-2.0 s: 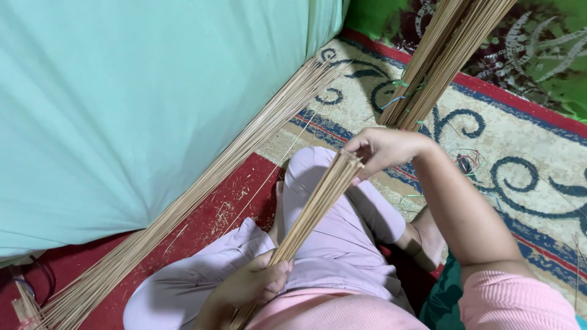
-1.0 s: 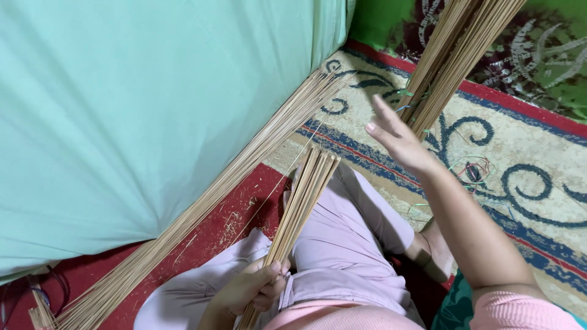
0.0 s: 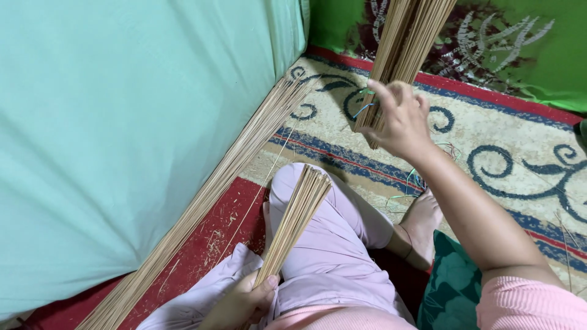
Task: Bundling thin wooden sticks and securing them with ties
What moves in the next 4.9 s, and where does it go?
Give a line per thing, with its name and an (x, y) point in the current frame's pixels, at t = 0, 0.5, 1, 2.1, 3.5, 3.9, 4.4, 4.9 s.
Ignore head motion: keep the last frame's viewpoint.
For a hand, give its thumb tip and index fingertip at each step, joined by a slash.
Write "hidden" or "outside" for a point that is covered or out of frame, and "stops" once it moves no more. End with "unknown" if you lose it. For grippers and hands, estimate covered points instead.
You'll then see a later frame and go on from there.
bundle of thin wooden sticks: (288, 235) (301, 231) (306, 216) (309, 214) (309, 214) (309, 214) (309, 224) (309, 232)
green string tie: hidden hidden hidden hidden (335, 161) (362, 156) (356, 148) (311, 173)
left hand: (275, 279)/(273, 291) (302, 252)/(295, 238) (314, 241)/(295, 204) (370, 198)/(365, 177) (352, 160)/(351, 158) (255, 140)/(262, 138) (321, 249)/(293, 229) (313, 248)/(313, 242)
right hand: (364, 123)/(373, 84) (303, 197)/(300, 205) (411, 188)/(410, 186) (366, 190)/(365, 189) (362, 167)/(348, 167) (386, 153)/(383, 157) (368, 153)/(363, 160) (310, 175)/(306, 186)

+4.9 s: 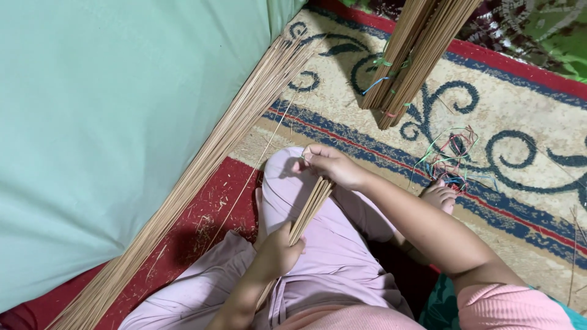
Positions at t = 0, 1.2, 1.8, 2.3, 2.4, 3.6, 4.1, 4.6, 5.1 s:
bundle of thin wooden sticks: (299, 225) (310, 235) (307, 228) (313, 210) (317, 221) (278, 240) (276, 235) stops
green string tie: (305, 159) (318, 226) (313, 215) (312, 209) (320, 213) hidden hidden hidden (300, 180)
left hand: (303, 240)/(303, 233) (309, 224)/(309, 234) (304, 215)/(304, 210) (306, 209)/(302, 216) (311, 213)/(307, 222) (282, 166)/(293, 184) (292, 158)/(299, 177) (306, 176)/(301, 160) (293, 176)/(297, 174)
right hand: (304, 162)/(299, 173) (316, 203)/(315, 205) (328, 204)/(318, 208) (334, 212)/(333, 211) (322, 194)/(325, 194) (306, 189)/(308, 197) (296, 180)/(296, 185) (298, 182)/(295, 184) (311, 174)/(308, 173)

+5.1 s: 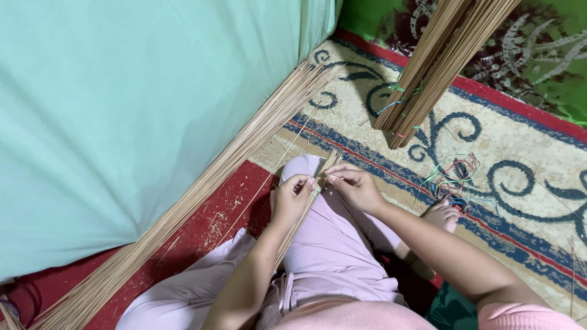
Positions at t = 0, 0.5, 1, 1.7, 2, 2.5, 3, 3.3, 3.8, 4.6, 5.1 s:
bundle of thin wooden sticks: (292, 233) (287, 238) (286, 238) (286, 238) (286, 240) (286, 243) (281, 238) (279, 239) (289, 241) (310, 192) (306, 196)
green string tie: (316, 187) (311, 181) (306, 175) (314, 192) (316, 193) (315, 191) (309, 187) (308, 188) (315, 198) (313, 191) (304, 198)
left hand: (310, 184)/(313, 181) (316, 199)/(321, 194) (309, 183)/(314, 199) (309, 189)/(310, 187) (315, 199)/(315, 191) (313, 196)/(310, 197) (297, 192)/(294, 191) (296, 189)/(297, 193) (298, 188)/(298, 200) (312, 203)/(307, 201) (310, 200)/(300, 199)
right hand: (327, 182)/(324, 181) (319, 185)/(314, 185) (315, 190)/(316, 186) (318, 193)/(321, 192) (323, 194)/(326, 200) (321, 194)/(322, 199) (329, 191)/(330, 190) (321, 183)/(323, 185) (315, 187)/(316, 193) (321, 180)/(321, 176) (317, 183)/(318, 180)

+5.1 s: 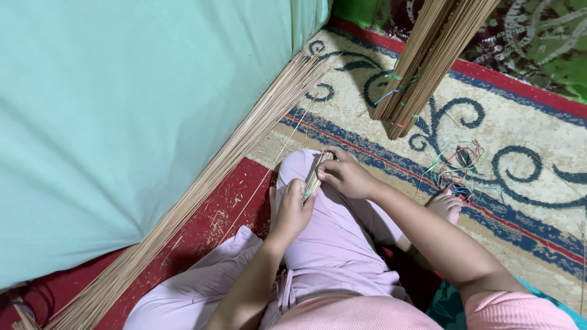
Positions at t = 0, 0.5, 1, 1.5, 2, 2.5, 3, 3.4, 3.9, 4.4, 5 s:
bundle of thin wooden sticks: (309, 191) (285, 244) (287, 244) (285, 235) stops
left hand: (313, 195)/(303, 195) (314, 198)/(311, 184) (311, 195)/(319, 192) (306, 188)/(303, 187) (311, 195)/(307, 192) (309, 197)/(308, 195) (305, 191)/(304, 187) (305, 189)/(305, 187) (306, 193)/(304, 188) (306, 191)/(305, 186) (299, 183)/(300, 184)
right hand: (320, 178)/(320, 175) (319, 185)/(322, 182) (321, 190)/(313, 184) (320, 188)/(320, 189) (319, 194)/(318, 187) (313, 191)/(314, 188) (315, 191)/(319, 188) (321, 194)/(323, 189) (318, 194)/(317, 185) (314, 191)/(313, 185) (320, 188)/(321, 184)

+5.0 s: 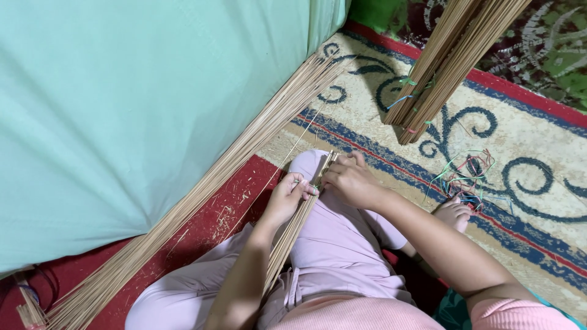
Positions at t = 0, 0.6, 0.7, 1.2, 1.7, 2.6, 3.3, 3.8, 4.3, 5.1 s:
bundle of thin wooden sticks: (288, 237) (290, 237) (289, 237) (290, 237) (291, 239) (286, 249) (299, 222) (310, 205) (314, 214) (317, 221)
green string tie: (319, 188) (319, 190) (317, 194) (316, 192) (320, 190) (315, 191) (315, 191) (314, 204) (316, 213) (320, 217)
left hand: (305, 181)/(306, 182) (307, 183)/(307, 183) (307, 183)/(306, 183) (314, 193)/(309, 188) (315, 193)/(313, 197) (311, 210)/(306, 210) (311, 228)/(296, 202) (321, 205)/(305, 203) (333, 225)/(312, 206) (327, 220)/(314, 213)
right hand: (326, 187)/(327, 183) (321, 192)/(327, 187) (321, 194)/(327, 189) (321, 194)/(323, 192) (322, 186)/(319, 186) (324, 179)/(327, 176) (337, 174)/(323, 153) (321, 173)/(313, 169) (318, 172)/(311, 172) (295, 172)/(284, 164)

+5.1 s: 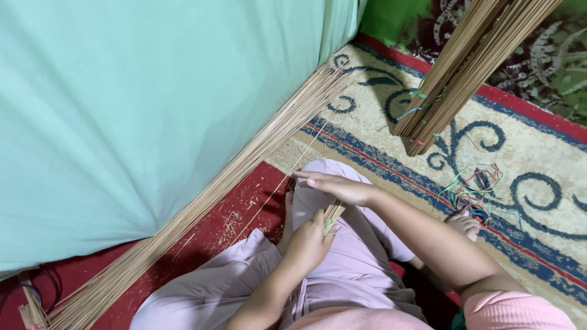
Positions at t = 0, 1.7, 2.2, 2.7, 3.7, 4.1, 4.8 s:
bundle of thin wooden sticks: (327, 227) (280, 253) (257, 235) (465, 79) (537, 75) (538, 28) (542, 29)
green string tie: (329, 224) (371, 143) (389, 151) hidden hidden (453, 117) hidden
left hand: (336, 228)/(323, 220) outside unknown
right hand: (308, 177)/(296, 170) (313, 221)/(319, 203) (345, 181)/(352, 179) (406, 117)/(409, 124) (471, 67)/(459, 91) (512, 11)/(514, 24) (407, 75)/(424, 43)

